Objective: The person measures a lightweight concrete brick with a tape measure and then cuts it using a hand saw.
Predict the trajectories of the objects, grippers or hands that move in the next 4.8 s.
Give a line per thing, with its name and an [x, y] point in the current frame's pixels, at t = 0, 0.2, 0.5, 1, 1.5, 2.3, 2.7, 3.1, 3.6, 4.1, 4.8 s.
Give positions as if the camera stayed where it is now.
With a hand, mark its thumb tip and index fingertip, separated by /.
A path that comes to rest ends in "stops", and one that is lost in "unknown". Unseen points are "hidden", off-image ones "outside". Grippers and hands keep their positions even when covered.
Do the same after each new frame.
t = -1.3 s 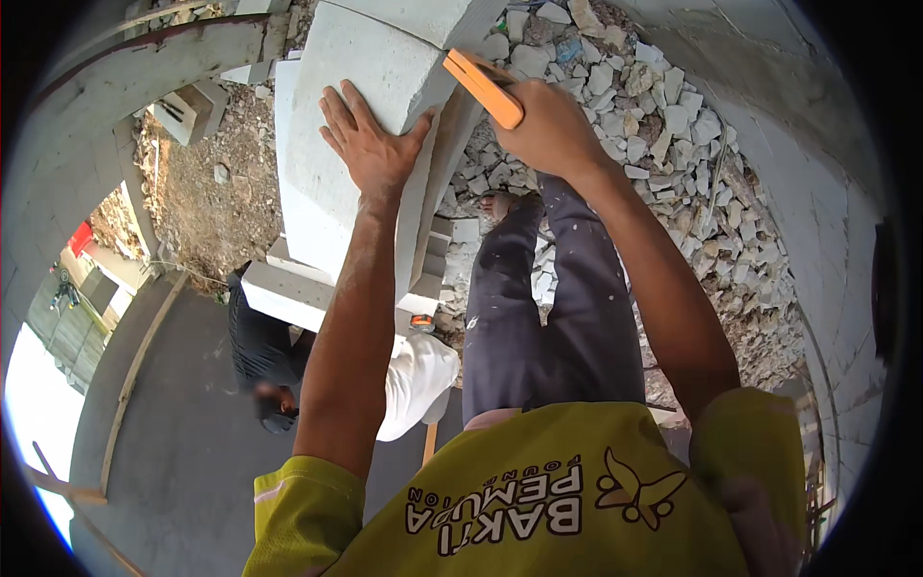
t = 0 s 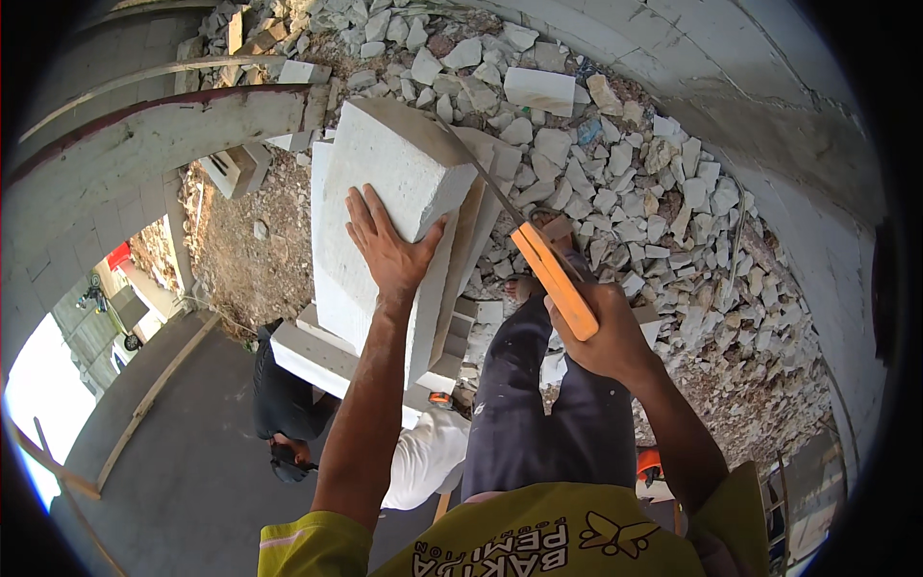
hand saw with orange handle: [525, 231] [505, 186] [530, 240] [616, 184] [607, 237] [417, 357] [407, 359] [418, 346] [472, 401] [596, 466] [696, 355]
short white lightweight concrete brick: [392, 188] [392, 188] [392, 188] [392, 188] [392, 188] [392, 188] [392, 188] [438, 137] [429, 164] [359, 246] hidden
left hand: [442, 222]/[366, 186] [444, 221]/[371, 183] [439, 225]/[365, 187] [447, 220]/[369, 184] [460, 273]/[417, 255] [441, 402]/[458, 386] [435, 378]/[442, 368] [452, 375]/[454, 367] [513, 442]/[510, 435] [638, 490]/[637, 483] [708, 351]/[713, 342]
right hand: [547, 300]/[557, 303] [539, 260]/[547, 262] [555, 315]/[560, 311] [620, 250]/[630, 270] [605, 323]/[622, 335] [471, 394]/[470, 394] [451, 388]/[427, 362] [428, 107]/[471, 83] [425, 138]/[453, 118] [334, 293]/[276, 219] [452, 403]/[393, 415]

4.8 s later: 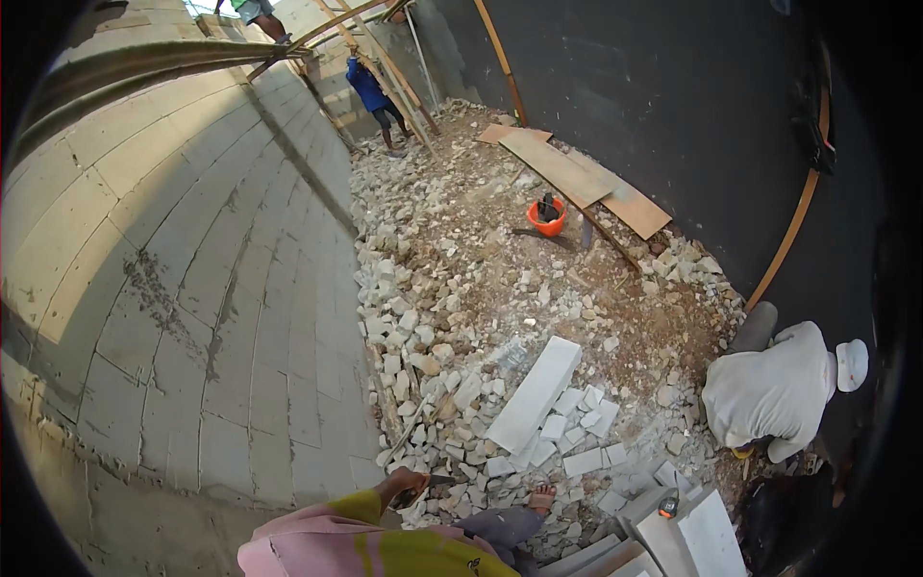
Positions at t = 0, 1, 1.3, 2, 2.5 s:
hand saw with orange handle: [433, 480] [444, 380] [460, 402] [529, 401] [529, 406]
short white lightweight concrete brick: hidden hidden [700, 364] [687, 260] [625, 213]
left hand: [421, 484]/[415, 489] [450, 387]/[454, 396] [472, 399]/[478, 408] [557, 375]/[549, 388] [547, 374]/[543, 386]
right hand: [591, 575]/outside [620, 389]/[656, 366] [687, 367]/[718, 345] [682, 247]/[694, 224] [622, 204]/[614, 181]

